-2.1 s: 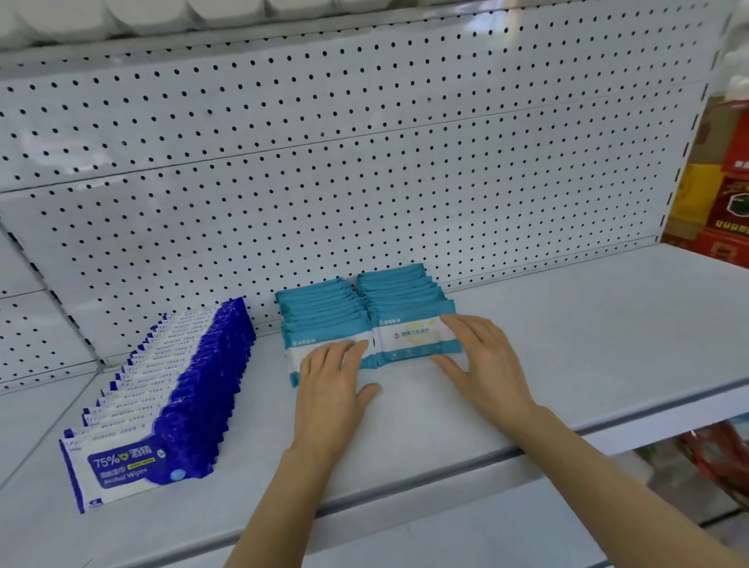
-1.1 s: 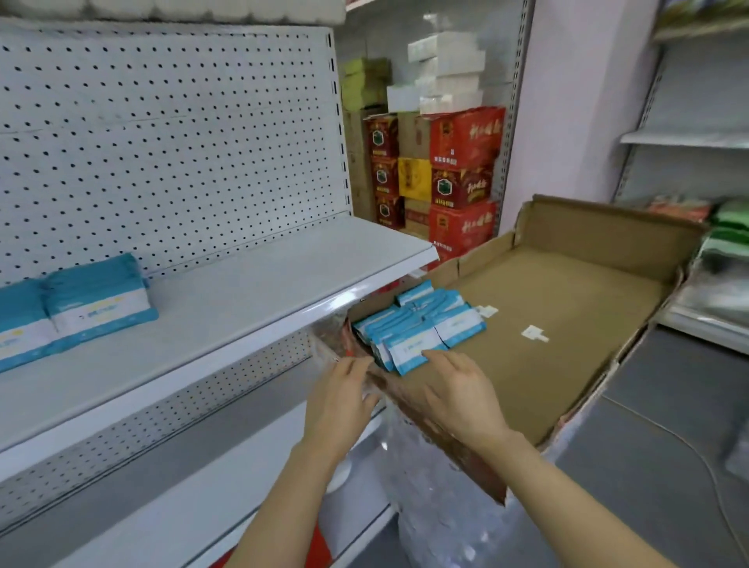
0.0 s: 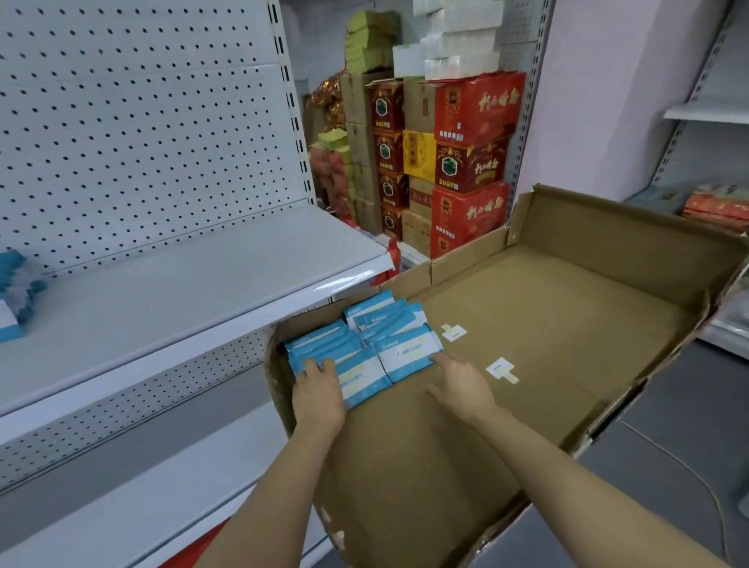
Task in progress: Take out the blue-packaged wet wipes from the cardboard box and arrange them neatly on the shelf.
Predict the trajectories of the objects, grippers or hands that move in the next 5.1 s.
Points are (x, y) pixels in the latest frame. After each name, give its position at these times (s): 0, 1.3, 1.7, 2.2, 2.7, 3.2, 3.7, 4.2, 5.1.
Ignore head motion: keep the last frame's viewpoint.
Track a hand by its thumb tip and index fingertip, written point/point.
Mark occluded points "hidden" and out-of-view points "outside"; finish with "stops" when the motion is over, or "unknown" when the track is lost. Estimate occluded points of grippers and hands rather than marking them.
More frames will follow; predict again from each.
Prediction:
blue wet wipes pack: (359, 378) (256, 361) (33, 445) outside outside outside outside outside outside
blue wet wipes pack: (410, 353) (360, 328) (189, 383) outside outside outside outside outside outside
left hand: (347, 398)/(329, 365) (234, 381)/(220, 347) outside outside outside outside outside outside outside
right hand: (431, 382)/(430, 354) (375, 334)/(380, 296) (212, 388)/(212, 335) (6, 436)/outside outside outside outside (3, 357)/outside outside

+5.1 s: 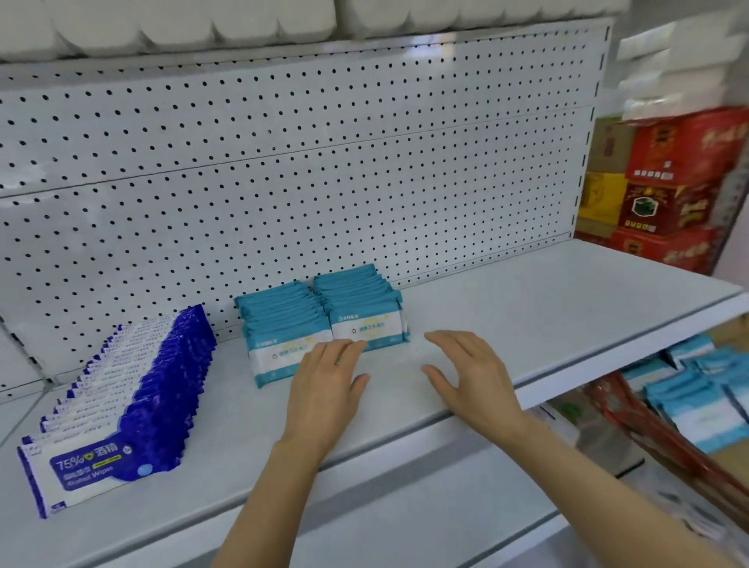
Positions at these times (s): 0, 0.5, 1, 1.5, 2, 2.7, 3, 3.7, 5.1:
blue wet wipes pack: (708, 422) (708, 422) (708, 422) (718, 416) (712, 415) outside outside (682, 471) (297, 370)
blue wet wipes pack: outside outside outside outside outside outside outside (684, 416) (385, 340)
left hand: (362, 379)/(359, 347) (555, 436)/(562, 401) outside (724, 439)/(691, 397) (708, 430)/(673, 396) (737, 415)/(711, 391) (728, 390)/(704, 364) (616, 461)/(588, 430) (278, 371)/(269, 348)
right hand: (426, 362)/(429, 335) (658, 451)/(658, 413) outside outside outside outside outside (734, 432)/(737, 356) (400, 345)/(407, 298)

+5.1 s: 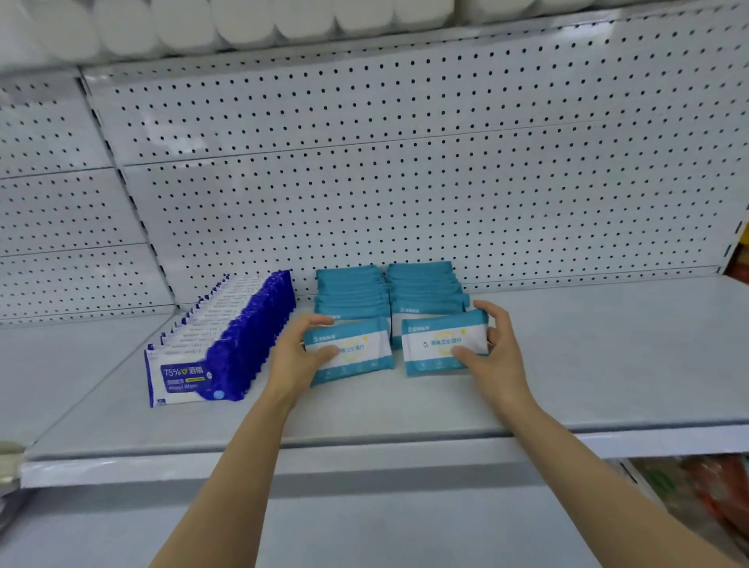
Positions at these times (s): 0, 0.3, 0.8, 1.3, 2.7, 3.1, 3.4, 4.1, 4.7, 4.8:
blue wet wipes pack: (349, 349) (353, 335) (362, 333) (359, 331) (353, 333) stops
blue wet wipes pack: (445, 342) (430, 334) (425, 331) (424, 331) (430, 328) stops
left hand: (336, 345)/(332, 323) (338, 333)/(339, 310) (356, 351)/(351, 303) (354, 352)/(345, 304) outside outside outside outside outside outside
right hand: (456, 351)/(474, 306) (441, 338)/(455, 303) (430, 358)/(435, 307) (442, 355)/(450, 310) outside outside outside outside outside outside

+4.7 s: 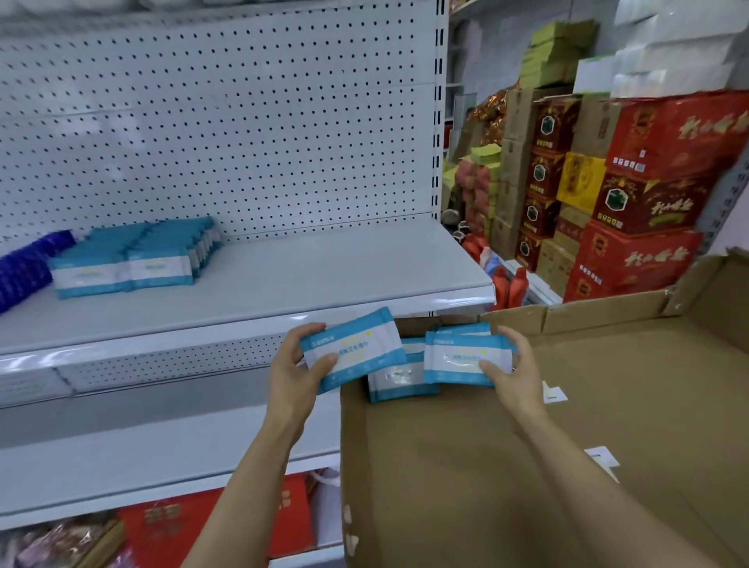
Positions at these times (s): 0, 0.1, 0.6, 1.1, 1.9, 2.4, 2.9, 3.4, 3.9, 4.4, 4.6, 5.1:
blue wet wipes pack: (353, 349) (332, 346) (126, 373) (36, 357) (70, 287) (98, 281) (110, 279) (110, 278) (94, 278) stops
blue wet wipes pack: (467, 358) (449, 353) (261, 370) (156, 338) (137, 277) (153, 274) (166, 275) (164, 274) stops
left hand: (336, 355)/(326, 328) (315, 351)/(307, 326) (108, 375)/(96, 349) (18, 361)/(3, 336) (56, 287)/(48, 267) (79, 286)/(75, 262) (107, 295)/(93, 255) (106, 300)/(94, 256) (113, 294)/(108, 269) (210, 363)/(211, 336) (265, 408)/(273, 378) (371, 415)/(378, 383)
right hand: (484, 362)/(498, 330) (466, 356)/(480, 321) (283, 372)/(299, 328) (181, 338)/(186, 293) (154, 279)/(158, 247) (168, 273)/(170, 247) (175, 297)/(170, 255) (175, 298)/(164, 257) (156, 296)/(170, 272) (248, 377)/(259, 352) (318, 441)/(332, 410) (452, 471)/(472, 439)

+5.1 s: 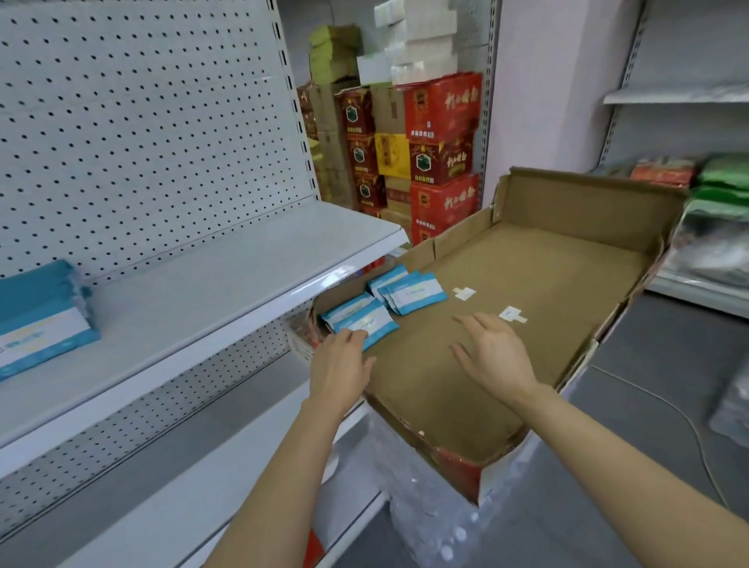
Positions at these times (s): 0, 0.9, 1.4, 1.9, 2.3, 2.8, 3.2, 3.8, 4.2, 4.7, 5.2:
blue wet wipes pack: (367, 324) (377, 328) (376, 326) (380, 317) (332, 329) (154, 424) outside outside outside outside outside
blue wet wipes pack: (418, 293) (418, 293) (412, 296) (421, 296) (416, 283) (294, 317) (133, 341) (43, 331) (24, 345) (40, 348) (35, 346)
left hand: (375, 352)/(366, 328) (374, 326)/(352, 321) (361, 319)/(351, 317) (363, 317)/(356, 300) (313, 329)/(296, 310) (116, 421)/(90, 397) outside outside outside outside outside
right hand: (456, 348)/(458, 320) (449, 302)/(448, 286) (415, 300)/(426, 272) (432, 298)/(433, 278) (431, 285)/(430, 253) (320, 320)/(318, 270) (170, 340)/(161, 285) (75, 328)/(71, 280) (62, 339)/(48, 304) (76, 364)/(49, 314) (73, 370)/(46, 318)

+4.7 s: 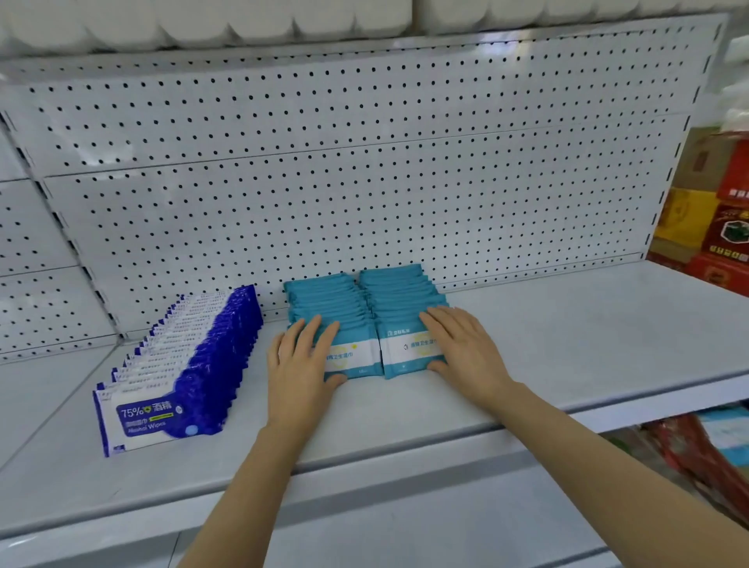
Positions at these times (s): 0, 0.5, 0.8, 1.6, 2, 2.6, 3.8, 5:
blue wet wipes pack: (734, 432) (734, 432) (734, 432) (734, 432) (734, 432) (737, 430) (710, 429) (665, 479)
left hand: (343, 376)/(328, 325) (339, 381)/(323, 325) (355, 381)/(342, 337) (670, 482)/(655, 431) outside outside/(747, 436) outside/(696, 405) (739, 540)/(682, 462)
right hand: (433, 372)/(431, 319) (430, 377)/(427, 322) (438, 371)/(446, 335) outside outside outside outside outside

